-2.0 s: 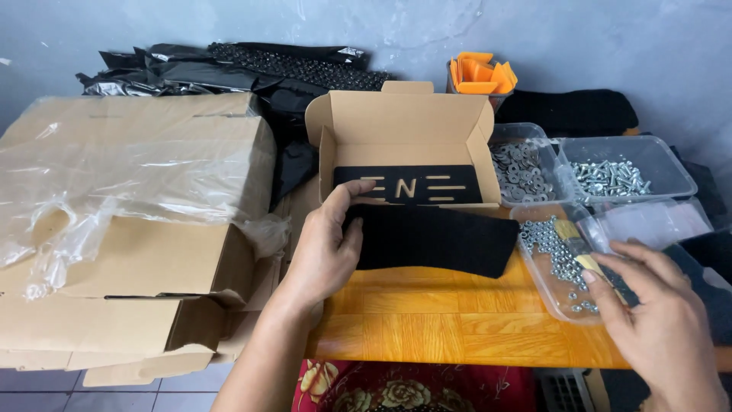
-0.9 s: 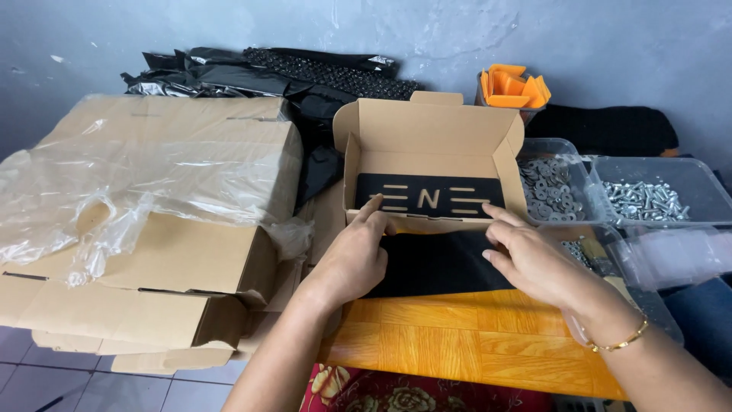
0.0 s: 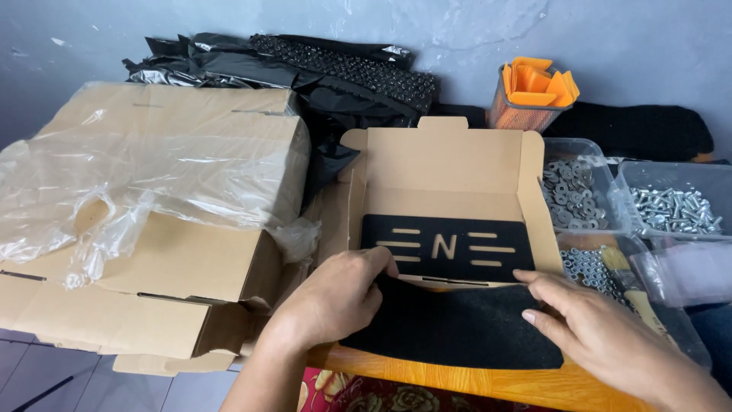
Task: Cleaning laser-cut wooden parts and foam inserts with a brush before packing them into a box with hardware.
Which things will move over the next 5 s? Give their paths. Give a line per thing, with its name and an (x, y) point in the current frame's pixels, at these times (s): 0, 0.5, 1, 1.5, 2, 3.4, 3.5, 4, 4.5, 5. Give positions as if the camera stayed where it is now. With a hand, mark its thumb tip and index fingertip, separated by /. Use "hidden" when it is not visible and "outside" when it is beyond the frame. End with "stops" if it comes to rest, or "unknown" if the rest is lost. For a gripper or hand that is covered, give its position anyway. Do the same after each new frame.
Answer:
black foam strip: (452, 325) (462, 248) (459, 242) (450, 246) (450, 247) (450, 248) (449, 248) (449, 248) stops
left hand: (365, 285)/(389, 278) (359, 227)/(364, 193) (366, 229)/(384, 187) (365, 238)/(383, 214) (368, 245)/(380, 220) (380, 233)/(385, 233) (384, 233)/(385, 237) (410, 254)/(387, 226) (405, 250)/(382, 229) (384, 247)/(377, 236)
right hand: (525, 316)/(533, 317) (568, 253)/(594, 263) (521, 231)/(532, 226) (546, 239)/(518, 219) (551, 244)/(514, 210) (551, 245)/(506, 227) (555, 249)/(509, 235) (500, 242)/(506, 246) (453, 272)/(442, 252) (495, 269)/(489, 267)

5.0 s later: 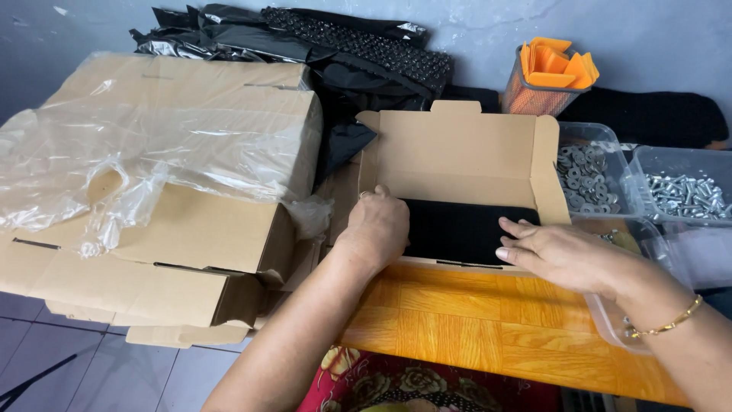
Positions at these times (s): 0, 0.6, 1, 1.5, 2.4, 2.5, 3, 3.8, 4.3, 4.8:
left hand: (395, 229)/(387, 218) (420, 246)/(421, 226) (407, 255)/(413, 212) (438, 246)/(441, 224) (435, 251)/(437, 228) (437, 252)/(438, 225) (444, 255)/(426, 211) (441, 252)/(428, 212) (448, 257)/(445, 214) (441, 253)/(447, 215)
right hand: (508, 251)/(501, 250) (455, 249)/(454, 229) (500, 260)/(495, 232) (480, 242)/(477, 222) (476, 239)/(468, 224) (476, 231)/(470, 213) (464, 230)/(466, 207) (459, 244)/(467, 217) (484, 258)/(467, 235) (497, 253)/(500, 257)

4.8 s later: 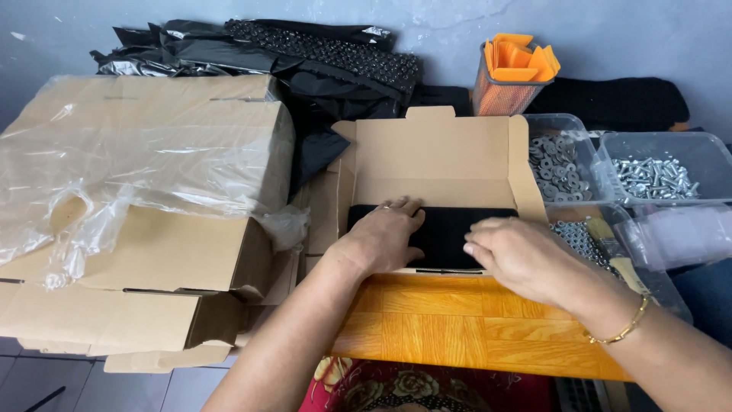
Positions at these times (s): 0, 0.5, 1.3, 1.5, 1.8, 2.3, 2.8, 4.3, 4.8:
small silver bolt: hidden hidden hidden hidden hidden hidden (602, 143) (459, 189) (460, 193)
left hand: (420, 253)/(425, 215) (419, 253)/(427, 215) (474, 204)/(468, 173) (483, 177)/(475, 166) (463, 182)/(459, 174) (466, 189)/(464, 182) stops
right hand: (476, 250)/(479, 253) (462, 282)/(471, 263) (586, 211)/(577, 197) (674, 181)/(670, 190) (650, 173)/(647, 174) (661, 163)/(662, 169) (604, 143)/(614, 136) (556, 182)/(565, 176) (549, 176)/(552, 172)

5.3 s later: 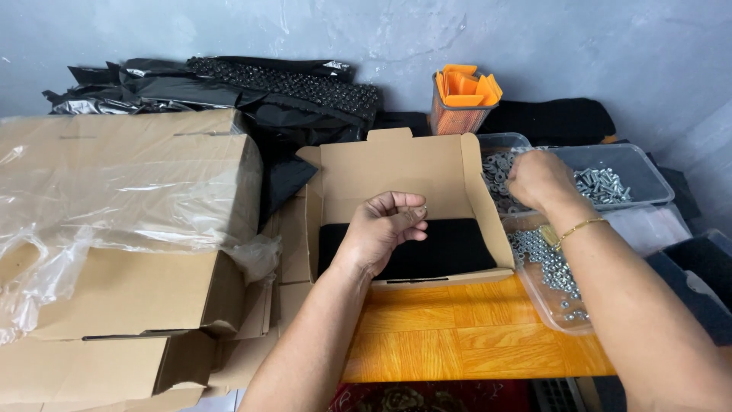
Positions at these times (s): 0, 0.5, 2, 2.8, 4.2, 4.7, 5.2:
small silver bolt: (422, 211) (422, 209) (441, 219) (444, 221) (445, 225) (426, 210) (430, 210)
flat metal washer: hidden hidden (444, 218) (448, 220) (446, 227) (426, 213) (429, 213)
left hand: (423, 211)/(422, 203) (423, 211)/(423, 203) (443, 225)/(439, 213) (439, 225)/(438, 202) (449, 233)/(449, 219) (428, 214)/(429, 207) (430, 216)/(428, 208)
right hand: (512, 181)/(511, 179) (515, 175)/(513, 171) (443, 221)/(445, 221) (446, 226)/(444, 217) (453, 236)/(449, 225) (594, 244)/(589, 236) (565, 292)/(553, 271)

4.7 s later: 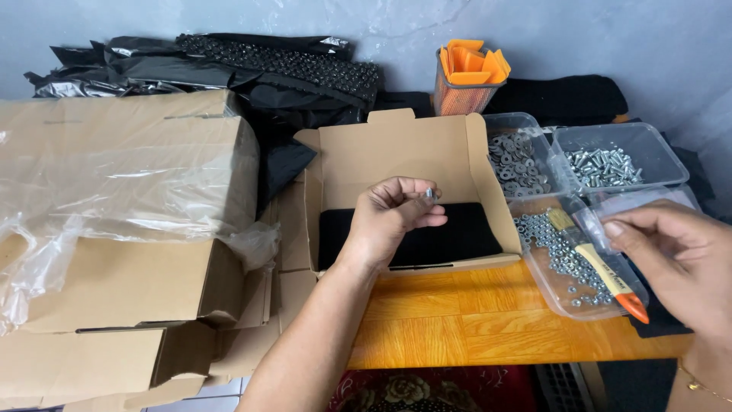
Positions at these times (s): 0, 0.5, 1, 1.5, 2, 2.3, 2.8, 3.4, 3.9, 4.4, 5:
small silver bolt: (430, 195) (434, 194) (434, 194) (435, 195) (438, 199) (441, 200) (442, 212) (447, 218) (452, 228) (452, 234) hidden
small silver nut: hidden hidden hidden (561, 255) (489, 229) (451, 202) (447, 213) (453, 217) (458, 227) hidden hidden
left hand: (432, 199)/(433, 191) (433, 201)/(432, 192) (435, 199)/(433, 193) (437, 201)/(434, 195) (439, 203)/(436, 197) (441, 208)/(439, 197) (449, 220)/(445, 200) (452, 226)/(449, 200) (456, 239)/(452, 208) (456, 243)/(455, 215) (455, 233)/(452, 206)
right hand: (606, 229)/(601, 220) (572, 277)/(559, 256) (563, 276)/(557, 262) (565, 259)/(571, 253) (492, 239)/(493, 222) (450, 210)/(449, 196) (451, 216)/(442, 210) (456, 219)/(450, 220) (466, 228)/(457, 231) (468, 231)/(456, 239) (457, 221)/(461, 217)

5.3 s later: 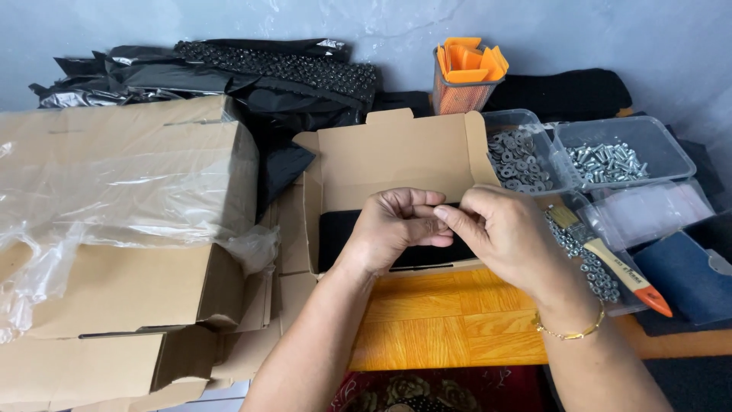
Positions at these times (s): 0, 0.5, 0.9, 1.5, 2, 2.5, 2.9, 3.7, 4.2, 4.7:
left hand: (447, 226)/(443, 200) (436, 205)/(431, 186) (429, 199)/(422, 180) (431, 202)/(425, 185) (427, 198)/(423, 183) (426, 197)/(423, 183) (425, 199)/(422, 184) (421, 196)/(418, 183) (424, 199)/(421, 186) (420, 194)/(424, 186)
right hand: (445, 212)/(458, 222) (425, 189)/(432, 194) (428, 182)/(439, 193) (429, 194)/(427, 195) (439, 193)/(430, 185) (437, 193)/(426, 186) (423, 197)/(423, 184) (427, 196)/(424, 187) (431, 195)/(431, 200) (429, 191)/(432, 191)

